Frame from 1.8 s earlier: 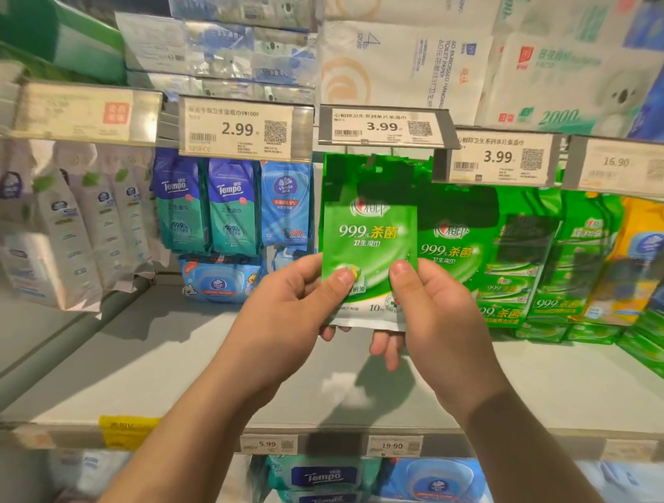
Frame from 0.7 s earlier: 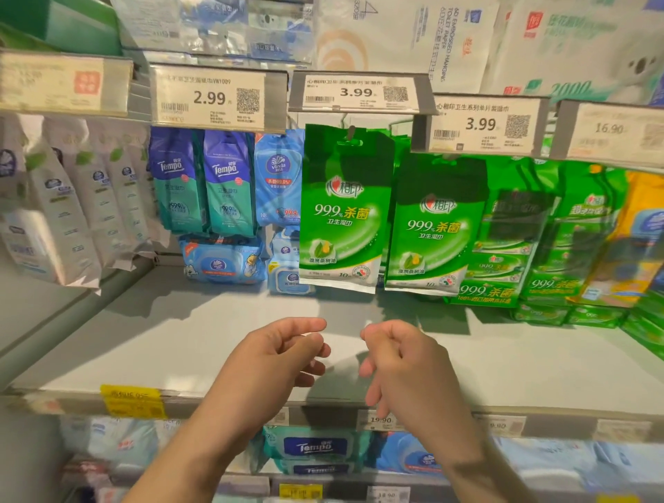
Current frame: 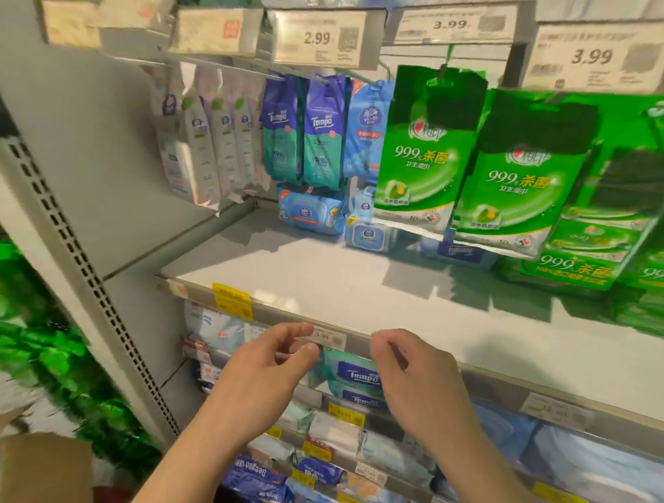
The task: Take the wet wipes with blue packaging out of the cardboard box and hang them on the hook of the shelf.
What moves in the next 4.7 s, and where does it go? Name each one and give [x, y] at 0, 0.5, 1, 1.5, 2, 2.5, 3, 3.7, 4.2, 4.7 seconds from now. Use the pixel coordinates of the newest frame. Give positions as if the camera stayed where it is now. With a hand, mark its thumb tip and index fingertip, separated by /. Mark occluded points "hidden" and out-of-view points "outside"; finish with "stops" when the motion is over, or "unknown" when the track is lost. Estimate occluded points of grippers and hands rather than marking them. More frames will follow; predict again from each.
left hand: [314, 342]/[315, 325] outside outside unknown
right hand: [377, 336]/[368, 350] [68, 435]/[103, 389] outside outside outside outside outside outside outside outside

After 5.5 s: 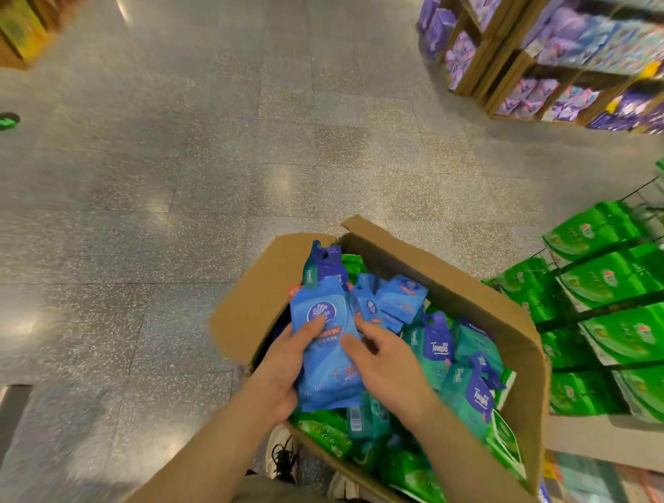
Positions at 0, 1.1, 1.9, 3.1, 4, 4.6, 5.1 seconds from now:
blue Vinda wipes pack: [366, 306] [316, 336] [301, 348] hidden hidden hidden hidden
blue Vinda wipes pack: [402, 298] [402, 298] [400, 295] [293, 326] outside outside hidden
blue Vinda wipes pack: hidden hidden [377, 318] [391, 307] [518, 359] outside hidden
left hand: [326, 319]/[337, 316] [326, 322]/[324, 311] [301, 316]/[310, 315] [289, 308]/[297, 297] [503, 361]/[486, 340] outside unknown
right hand: [343, 333]/[334, 326] [317, 339]/[334, 310] [392, 302]/[428, 295] [369, 295]/[405, 294] [504, 406]/[530, 352] outside unknown

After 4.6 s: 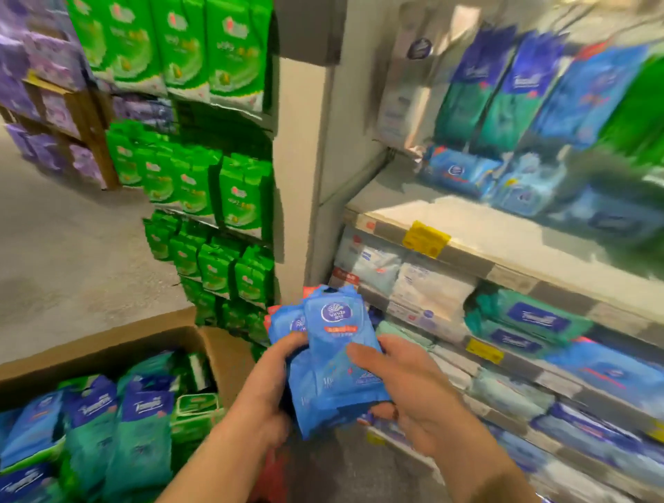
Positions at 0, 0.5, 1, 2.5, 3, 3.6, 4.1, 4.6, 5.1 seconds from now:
blue Vinda wipes pack: [294, 353] [459, 283] [495, 196] [494, 183] [492, 183] [510, 189] [559, 166] [647, 104] [644, 105]
blue Vinda wipes pack: [342, 347] [524, 275] [622, 116] [604, 90] [604, 89] [604, 89] [604, 89] hidden hidden
left hand: [322, 337]/[344, 340] [474, 267]/[475, 276] [502, 175]/[505, 181] [499, 160]/[494, 172] [497, 161]/[494, 169] [512, 160]/[522, 181] [501, 157]/[510, 178] [500, 160]/[511, 177] [493, 161]/[503, 180]
right hand: [345, 350]/[345, 352] [529, 283]/[520, 288] [634, 137]/[628, 131] [594, 130]/[584, 135] [570, 151]/[564, 158] [515, 192]/[523, 209] [586, 168]/[582, 176] outside [662, 130]/outside

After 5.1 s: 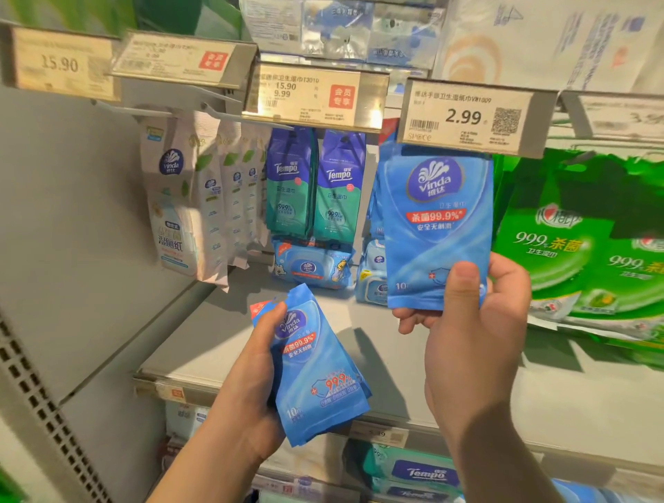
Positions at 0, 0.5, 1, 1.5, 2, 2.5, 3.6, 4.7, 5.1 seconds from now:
blue Vinda wipes pack: [313, 364] [316, 362] [312, 363] [308, 359] [311, 361] [301, 362] [301, 340] [337, 341] [368, 311]
blue Vinda wipes pack: [436, 226] [427, 239] [435, 222] [410, 234] [427, 221] [423, 223] [405, 200] [404, 192] [404, 192]
left hand: [292, 305]/[319, 320] [296, 304]/[323, 319] [295, 305]/[319, 325] [292, 301]/[316, 320] [294, 301]/[320, 320] [291, 302]/[316, 322] [308, 321]/[314, 318] [330, 327]/[345, 323] [311, 313]/[323, 314]
right hand: [466, 259]/[467, 260] [453, 275]/[447, 274] [456, 263]/[451, 259] [438, 271]/[436, 271] [452, 264]/[450, 259] [446, 265]/[443, 262] [417, 235]/[412, 236] [351, 329]/[366, 346] [389, 317]/[385, 333]

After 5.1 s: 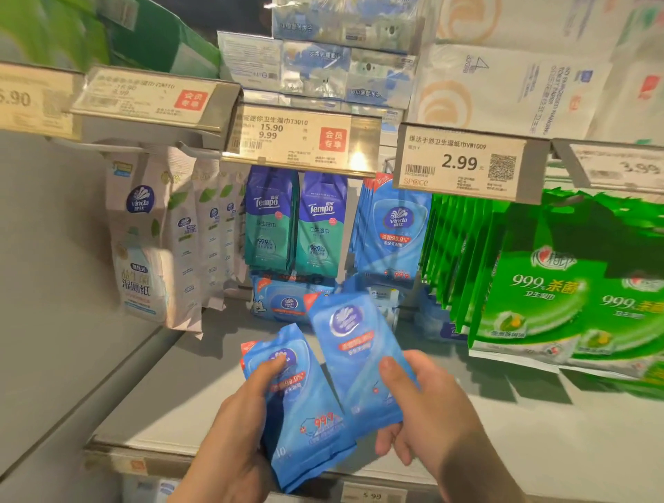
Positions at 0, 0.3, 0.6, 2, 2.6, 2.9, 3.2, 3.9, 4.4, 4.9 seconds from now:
blue Vinda wipes pack: [296, 404] [300, 405] [301, 407] [289, 407] [295, 404] [306, 402] [318, 397] [426, 277] [430, 274] [407, 258]
blue Vinda wipes pack: [362, 361] [416, 306] [447, 278] [401, 235] [395, 235] [395, 235] [395, 235] hidden hidden hidden
left hand: [297, 362]/[311, 363] [303, 378]/[310, 379] [302, 382]/[306, 382] [291, 390]/[294, 386] [304, 386]/[305, 369] [311, 385]/[314, 367] [312, 378]/[315, 367] [303, 385]/[310, 376] [297, 379]/[302, 373] [299, 383]/[304, 374]
right hand: [382, 363]/[378, 382] [440, 329]/[424, 327] [466, 318]/[448, 313] [407, 281]/[402, 288] [344, 341]/[346, 359] [309, 405]/[337, 422] [349, 380]/[358, 406] [454, 316]/[449, 314] [449, 314]/[440, 317] [398, 312]/[384, 321]

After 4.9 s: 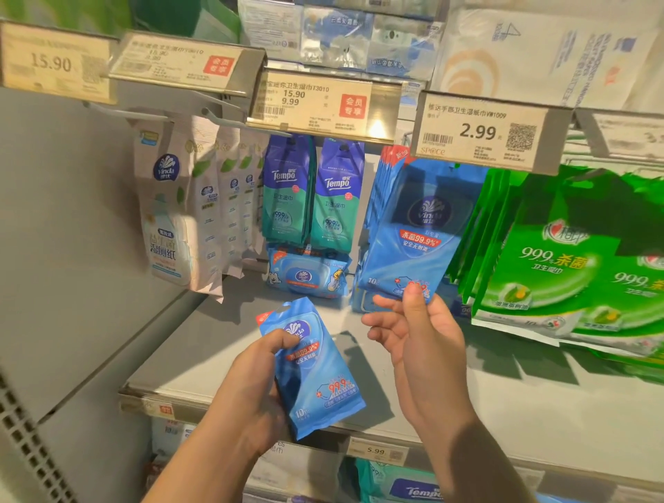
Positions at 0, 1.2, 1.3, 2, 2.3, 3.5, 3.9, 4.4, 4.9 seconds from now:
blue Vinda wipes pack: [311, 367] [325, 331] [341, 324] [436, 246] [427, 241] [424, 236] [418, 221] stops
blue Vinda wipes pack: [420, 230] [414, 212] [414, 212] hidden hidden hidden hidden hidden hidden
left hand: [312, 345]/[317, 337] [324, 322]/[326, 293] [340, 318]/[342, 285] [388, 293]/[408, 276] [391, 286]/[409, 277] [384, 275]/[396, 281] [392, 251]/[387, 268] [389, 275]/[393, 296] [341, 344]/[336, 342]
right hand: [409, 283]/[394, 291] [353, 352]/[347, 371] [366, 354]/[357, 364] [461, 291]/[432, 291] [456, 279]/[426, 294] [425, 291]/[401, 302] [425, 268]/[406, 277] [419, 293]/[411, 300] [370, 347]/[358, 347]

